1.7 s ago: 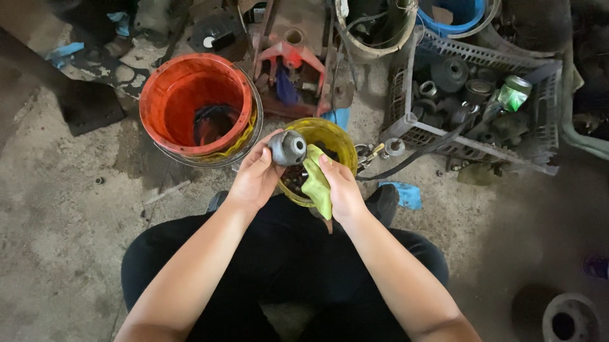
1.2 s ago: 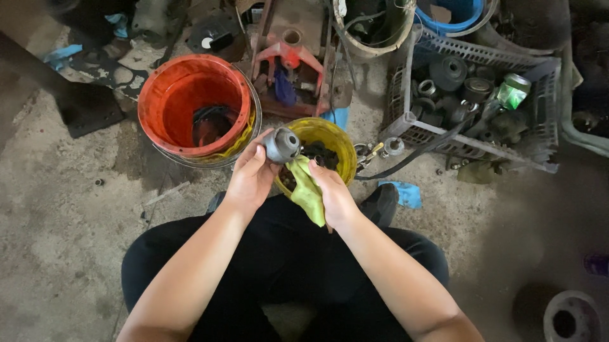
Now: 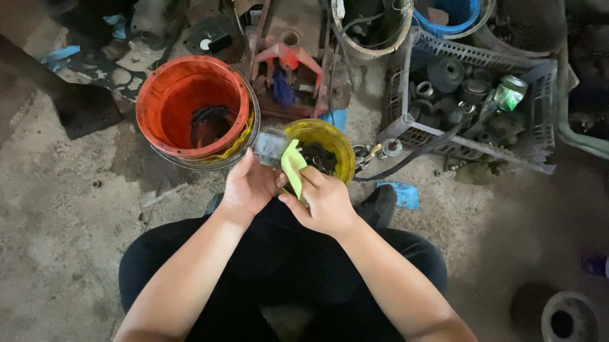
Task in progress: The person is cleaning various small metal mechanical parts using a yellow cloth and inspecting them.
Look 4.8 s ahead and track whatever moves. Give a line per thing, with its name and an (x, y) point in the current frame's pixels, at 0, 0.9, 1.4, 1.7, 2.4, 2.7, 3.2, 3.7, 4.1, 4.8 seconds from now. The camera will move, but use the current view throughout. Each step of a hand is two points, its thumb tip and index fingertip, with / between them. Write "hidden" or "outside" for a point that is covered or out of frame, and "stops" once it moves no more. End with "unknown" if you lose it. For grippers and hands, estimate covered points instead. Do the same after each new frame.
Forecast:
grey cylindrical metal bushing: (271, 148) (279, 157) (279, 161) (287, 157) (283, 160) (275, 163) (286, 165) (285, 167) (287, 168) (287, 173)
yellow cloth: (293, 166) (292, 166) (295, 166) (293, 171) (298, 161) (286, 171) (300, 164) (303, 163) (306, 166) (307, 167)
left hand: (247, 148)/(275, 143) (264, 154)/(289, 147) (267, 156)/(283, 150) (270, 156)/(282, 153) (253, 146)/(281, 142) (249, 148)/(277, 144) (278, 163)/(287, 145) (297, 177)/(277, 139) (300, 184)/(275, 135) (297, 192)/(287, 147)
right hand: (283, 199)/(288, 172) (287, 197)/(292, 170) (286, 198)/(289, 170) (285, 198)/(283, 167) (287, 187)/(294, 154) (277, 202)/(285, 180) (290, 185)/(296, 169) (295, 183)/(304, 174) (299, 179)/(310, 176) (301, 178)/(301, 153)

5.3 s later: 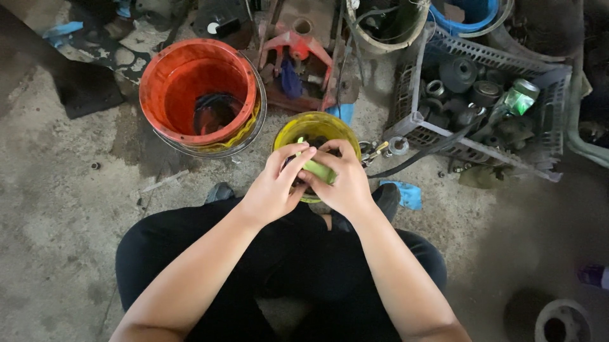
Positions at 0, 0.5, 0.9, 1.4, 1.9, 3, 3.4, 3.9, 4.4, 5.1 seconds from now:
grey cylindrical metal bushing: (295, 169) (295, 164) (299, 172) (300, 169) (294, 155) (284, 158) (292, 175) (295, 177) (300, 173) (288, 153)
yellow cloth: (317, 168) (316, 166) (315, 167) (320, 163) (347, 158) (346, 163) (323, 185) (322, 194) (324, 198) (328, 182)
left hand: (303, 187)/(312, 151) (301, 181)/(316, 152) (305, 184)/(330, 171) (314, 184)/(301, 139) (275, 142)/(291, 136) (294, 171)/(271, 116) (299, 186)/(316, 170) (311, 201)/(293, 179) (314, 193)/(302, 148) (305, 169)/(288, 139)
right hand: (303, 176)/(308, 154) (308, 178)/(308, 152) (320, 179)/(307, 149) (311, 176)/(312, 150) (351, 138)/(344, 138) (350, 139)/(341, 144) (323, 147)/(310, 153) (318, 171)/(308, 156) (336, 152)/(309, 152) (325, 156)/(323, 155)

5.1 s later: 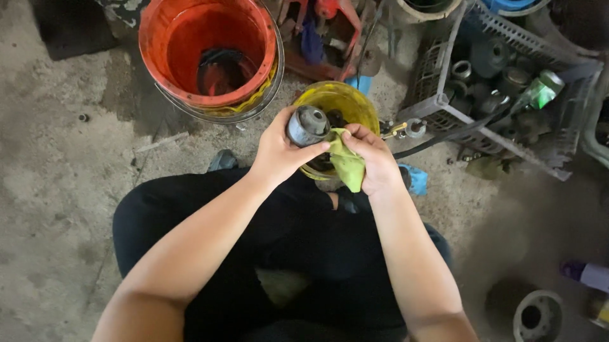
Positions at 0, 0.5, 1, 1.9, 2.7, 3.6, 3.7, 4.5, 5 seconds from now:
grey cylindrical metal bushing: (308, 126) (308, 124) (317, 135) (322, 144) (318, 145) (318, 181) (321, 169) (309, 132) (318, 146)
yellow cloth: (347, 161) (337, 169) (361, 135) (356, 136) (346, 157) (350, 178) (351, 172) (349, 156) (360, 164)
left hand: (326, 147)/(309, 111) (325, 145)/(307, 107) (335, 160)/(319, 118) (337, 168)/(322, 126) (326, 164)/(317, 122) (315, 200)/(334, 184) (322, 192)/(331, 166) (308, 153)/(307, 107) (320, 166)/(320, 128)
right hand: (348, 134)/(345, 132) (336, 151)/(330, 143) (391, 117)/(369, 112) (380, 116)/(358, 113) (338, 158)/(336, 145) (351, 183)/(337, 180) (349, 175)/(337, 172) (365, 143)/(348, 143) (364, 139)/(352, 147)

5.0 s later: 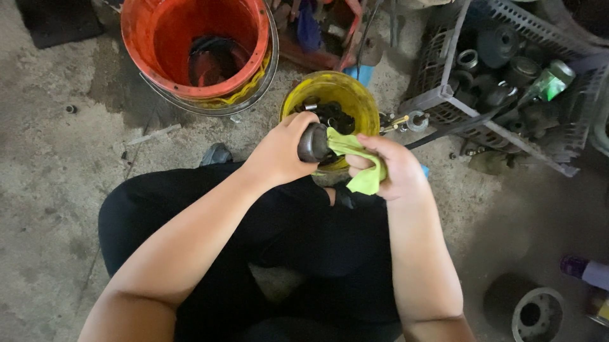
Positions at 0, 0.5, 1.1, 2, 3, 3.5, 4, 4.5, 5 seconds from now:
grey cylindrical metal bushing: (315, 143) (313, 136) (314, 158) (318, 150) (306, 136) (315, 157) (317, 161) (304, 165) (302, 166)
yellow cloth: (359, 161) (364, 141) (348, 173) (333, 131) (318, 125) (322, 138) (327, 147) (328, 162) (336, 154)
left hand: (317, 163)/(317, 123) (324, 158)/(316, 118) (319, 180)/(319, 145) (320, 169)/(317, 124) (323, 157)/(306, 118) (323, 177)/(334, 151) (317, 178)/(337, 153) (287, 177)/(331, 170) (280, 182)/(327, 172)
right hand: (363, 136)/(350, 144) (378, 127)/(358, 129) (333, 163)/(327, 159) (333, 144)/(330, 138) (319, 151)/(312, 126) (332, 164)/(332, 157) (341, 168)/(322, 151) (333, 177)/(320, 165) (345, 173)/(334, 166)

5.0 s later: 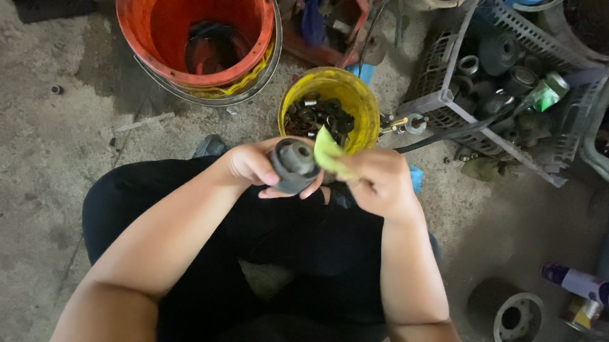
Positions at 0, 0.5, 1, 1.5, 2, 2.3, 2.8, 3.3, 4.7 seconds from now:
grey cylindrical metal bushing: (294, 164) (309, 161) (304, 127) (302, 126) (323, 148) (379, 164) (466, 169) (437, 157) (426, 158)
yellow cloth: (329, 153) (318, 145) (337, 142) (337, 142) (337, 145) (382, 140) (482, 168) (450, 154) (448, 159)
left hand: (270, 180)/(320, 172) (312, 183)/(323, 144) (314, 156)/(308, 115) (308, 147)/(297, 102) (314, 169)/(325, 102) (327, 191)/(322, 106) (326, 195)/(328, 173) (327, 195)/(328, 171) (322, 191)/(324, 173)
right hand: (338, 173)/(327, 166) (325, 148)/(319, 143) (336, 133)/(329, 140) (356, 119)/(333, 115) (304, 167)/(324, 133) (368, 187)/(378, 140) (447, 178)/(476, 160) (421, 166)/(450, 148) (426, 170)/(458, 156)

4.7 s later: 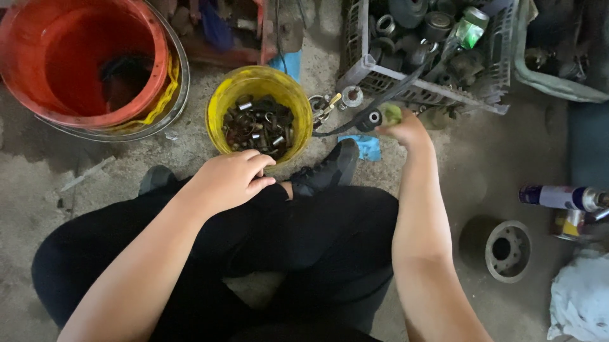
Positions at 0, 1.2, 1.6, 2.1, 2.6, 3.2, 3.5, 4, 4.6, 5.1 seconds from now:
grey cylindrical metal bushing: (369, 120) (387, 24) (318, 55) (311, 62) (310, 67) stops
yellow cloth: (391, 114) (413, 24) hidden hidden hidden (339, 31) (319, 91) (212, 117) (255, 122) (248, 136)
left hand: (271, 182)/(269, 164) (268, 175)/(266, 163) (269, 178)/(268, 164) (267, 174)/(266, 160) (267, 171)/(265, 159) (270, 165)/(268, 151) (259, 145)/(259, 128) (202, 107)/(205, 93) (223, 121)/(209, 104) (228, 132)/(205, 97)
right hand: (374, 130)/(401, 108) (367, 38)/(395, 37) (310, 65)/(338, 55) (306, 74)/(332, 56) (304, 85)/(331, 66) (325, 34)/(345, 23) (300, 92)/(307, 65) (272, 117)/(271, 96) (264, 125)/(264, 110) (274, 110)/(252, 102)

